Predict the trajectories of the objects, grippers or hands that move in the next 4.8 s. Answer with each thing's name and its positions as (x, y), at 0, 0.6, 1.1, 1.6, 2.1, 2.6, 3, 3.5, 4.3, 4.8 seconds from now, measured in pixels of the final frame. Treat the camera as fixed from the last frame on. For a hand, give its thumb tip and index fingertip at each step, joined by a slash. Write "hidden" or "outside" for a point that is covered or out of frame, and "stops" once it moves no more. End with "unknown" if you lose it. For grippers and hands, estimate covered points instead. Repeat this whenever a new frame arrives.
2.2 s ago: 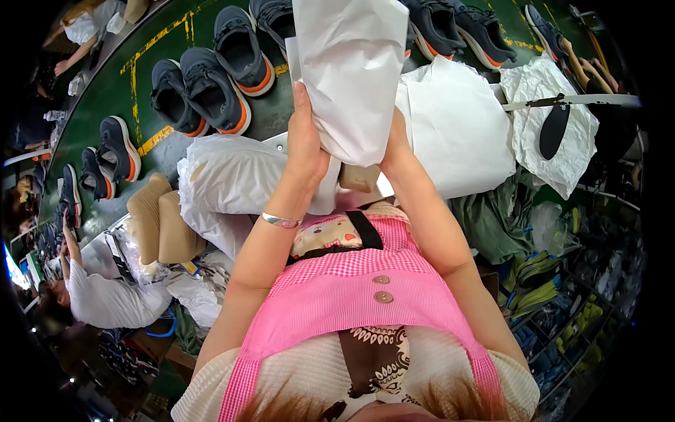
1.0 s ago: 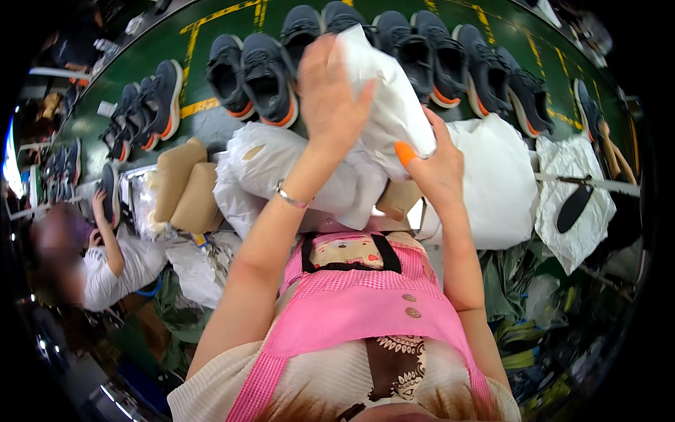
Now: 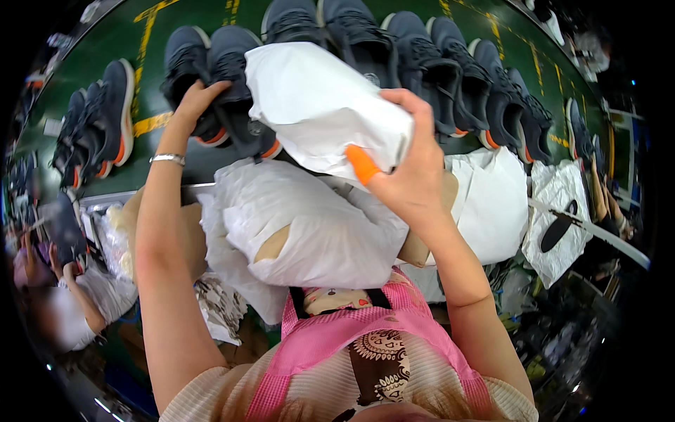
shoe insert wrapped in white paper: (325, 108) (429, 104) (377, 108) (341, 82) (302, 72) (309, 61) (317, 49) (304, 59) (298, 59) (296, 59)
dark gray sneaker with orange heel: (188, 72) (287, 64) (308, 47) (296, 32) (304, 53) (300, 64) (294, 61) (299, 64) stops
dark gray sneaker with orange heel: (237, 84) (349, 75) (359, 88) stops
left hand: (225, 83)/(217, 86) (338, 69)/(326, 72) (308, 57)/(308, 24) (305, 43)/(313, 20) (303, 42)/(305, 27) (301, 72)/(299, 81) (324, 38)/(318, 51) (286, 69)/(268, 65) stops
right hand: (357, 153)/(391, 95) (453, 157)/(496, 124) (415, 145)/(446, 101) (373, 80)/(392, 48) (323, 74)/(339, 40) (313, 76)/(327, 36) (314, 66)/(326, 33) (305, 68)/(325, 41) (302, 69)/(319, 43) (307, 54)/(311, 27)

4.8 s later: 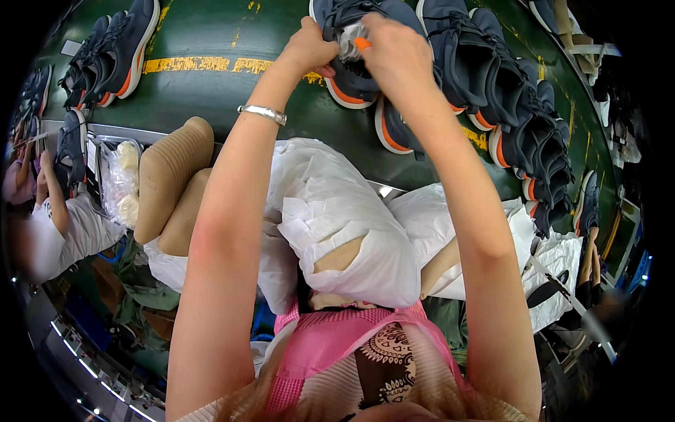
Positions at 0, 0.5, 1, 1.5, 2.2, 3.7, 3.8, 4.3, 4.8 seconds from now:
shoe insert wrapped in white paper: (353, 42) (350, 30) (353, 25) (351, 25) hidden (342, 23) stops
dark gray sneaker with orange heel: (347, 53) (347, 56) (350, 49) (351, 46) (409, 29) stops
dark gray sneaker with orange heel: (496, 69) (496, 69) (496, 69) (496, 69) (496, 69) hidden hidden hidden (467, 72)
shoe insert wrapped in white paper: hidden hidden hidden hidden (397, 267) (468, 291) (459, 283) (451, 259) (356, 128)
left hand: (340, 49)/(318, 35) (340, 46)/(324, 40) (348, 22)/(322, 3) (343, 28)/(319, 24) (368, 98)/(357, 88) (384, 158)/(383, 141) (412, 168)/(413, 151) (495, 214)/(477, 188) (410, 71)/(398, 94)
right hand: (365, 42)/(379, 15) (363, 34)/(371, 5) (368, 29)/(386, 17) (359, 36)/(385, 30) (430, 237)/(437, 203) (508, 271)/(502, 239) (494, 267)/(488, 236) (484, 245)/(477, 224) (473, 109)/(482, 91)

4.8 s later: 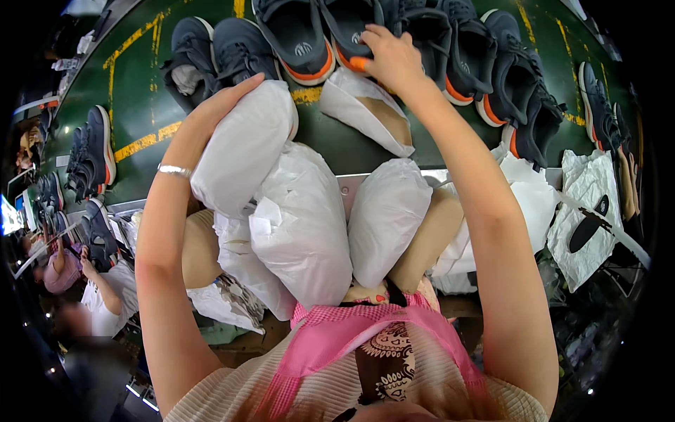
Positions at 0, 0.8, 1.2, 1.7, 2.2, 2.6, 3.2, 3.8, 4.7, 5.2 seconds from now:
dark gray sneaker with orange heel: (352, 28) hidden hidden hidden (409, 20) stops
shoe insert wrapped in white paper: (243, 148) (301, 101) (160, 213) (229, 267) (238, 253) (206, 279) (473, 219) (526, 99) (496, 238) hidden
tan shoe insert partly wrapped in white paper: (368, 111) (388, 103) (356, 175) (228, 250) (238, 247) (198, 269) (429, 190) (454, 203) (479, 218) hidden
sheet of white tissue paper: (517, 216) (517, 216) (517, 216) (517, 216) (517, 216) (511, 227) (517, 221) (527, 208) (566, 239) (535, 264)
left hand: (257, 77)/(268, 99) outside/(342, 11) (148, 90)/(195, 93) (210, 185)/(228, 183) (234, 187)/(247, 186) (217, 228)/(228, 222) (523, 162)/(520, 150) (581, 97)/(575, 88) (534, 187)/(522, 179) (549, 196)/(549, 171)
right hand: (365, 60)/(365, 36) (407, 129)/(416, 115) (451, 175)/(428, 150) (255, 229)/(250, 212) (283, 201)/(284, 179) (497, 205)/(508, 203) (494, 198)/(500, 200) (507, 185)/(512, 189) (577, 226)/(575, 216) (547, 203)/(587, 173)

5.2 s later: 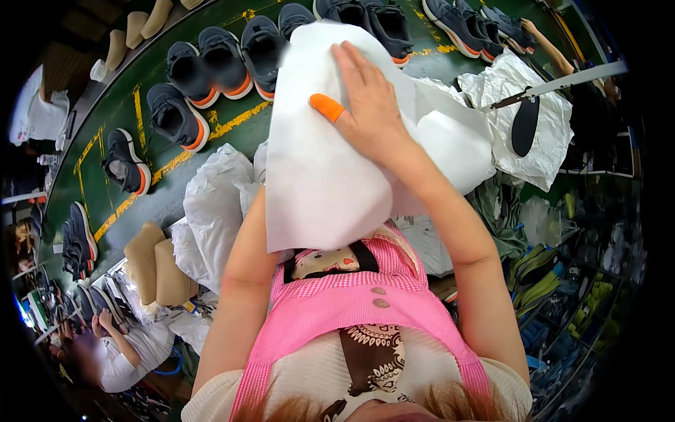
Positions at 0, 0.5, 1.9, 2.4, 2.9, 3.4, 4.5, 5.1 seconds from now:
dark gray sneaker with orange heel: (177, 117) (177, 117) (177, 117) (177, 117) (177, 117) (177, 117) (177, 117) (173, 150)
shoe insert wrapped in white paper: hidden hidden (193, 145) (132, 143) (171, 145) (178, 145) (135, 130) (144, 145)
sheet of white tissue paper: (332, 142) (295, 153) (194, 156) (122, 153) (165, 149) (170, 147) (134, 131) (144, 145)
left hand: (319, 92)/(330, 81) (313, 73)/(329, 65) (157, 122)/(177, 91) (121, 156)/(132, 108) (239, 152)/(220, 134) (198, 153)/(217, 119) (153, 144)/(152, 139) (150, 139)/(151, 120)
right hand: (322, 98)/(347, 51) (302, 127)/(334, 51) (255, 136)/(266, 88) (274, 123)/(259, 100) (336, 81)/(278, 86) (294, 107)/(268, 102) (183, 138)/(197, 98) (171, 119)/(193, 115)

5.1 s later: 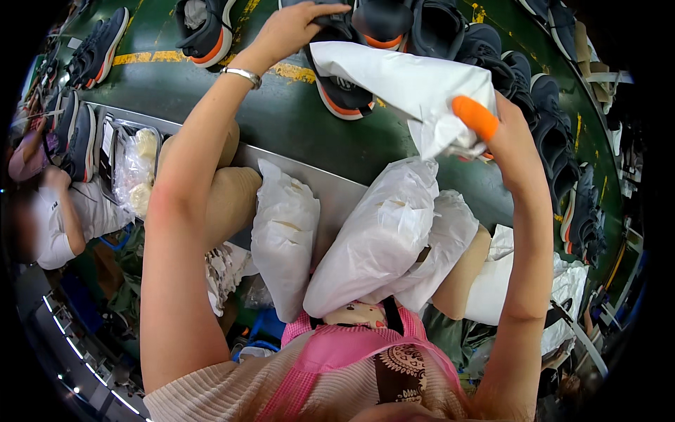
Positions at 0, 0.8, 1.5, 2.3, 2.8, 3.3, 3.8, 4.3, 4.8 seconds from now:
dark gray sneaker with orange heel: (335, 69) (317, 71) (296, 53) (296, 40) stops
dark gray sneaker with orange heel: (382, 23) (382, 23) (382, 23) (360, 13) (414, 67) (446, 106) (430, 103) (435, 110) (416, 85)
dark gray sneaker with orange heel: (435, 27) (435, 27) (435, 27) (406, 37) (464, 111) (480, 147) stops
dark gray sneaker with orange heel: hidden hidden (433, 67) (445, 72) (502, 146) (523, 186) stops
shoe insert wrapped in white paper: (411, 90) (320, 60) (277, 50) (274, 42) (271, 36) stops
sheet of white tissue paper: (411, 90) (320, 60) (277, 50) (274, 42) (271, 36) stops
left hand: (320, 23)/(348, 8) (306, 27)/(306, 18) (267, 45)/(256, 13) outside (440, 91)/(420, 73) (430, 66)/(429, 54) (442, 46)/(434, 52) (430, 51)/(417, 40) (438, 261)/(456, 223)
right hand: (458, 99)/(453, 107) (330, 78)/(344, 30) (302, 49)/(306, 37) (431, 121)/(446, 103) (507, 182)/(515, 172) (470, 92)/(482, 70) (483, 49)/(478, 49) (506, 88)/(512, 69) (454, 249)/(463, 233)

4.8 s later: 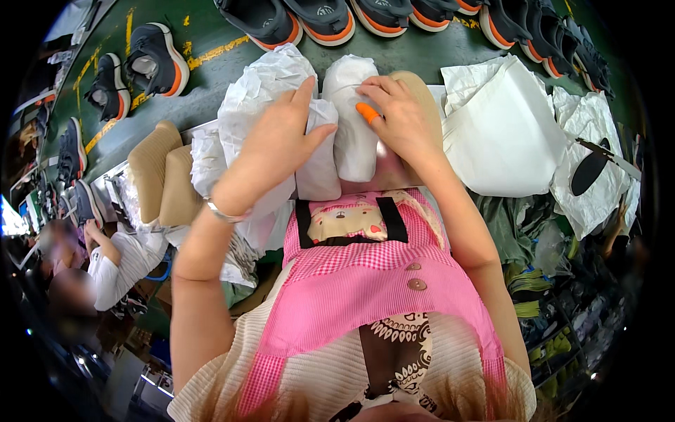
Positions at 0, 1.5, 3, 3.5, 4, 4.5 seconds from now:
shoe insert wrapped in white paper: (258, 142) (247, 133) (376, 137) (488, 86) hidden hidden
sheet of white tissue paper: (504, 132) (504, 132) (507, 133) (539, 144) (502, 118) (443, 100)
left hand: (323, 122)/(315, 77) (235, 99)/(222, 84) (417, 137)/(399, 117) (493, 68)/(482, 51) (493, 89)/(496, 74) (470, 36)/(476, 30)
right hand: (365, 108)/(365, 87) (354, 84)/(360, 62) (480, 128)/(490, 126) (574, 139)/(562, 125) (518, 98)/(559, 60) (490, 111)/(525, 40)

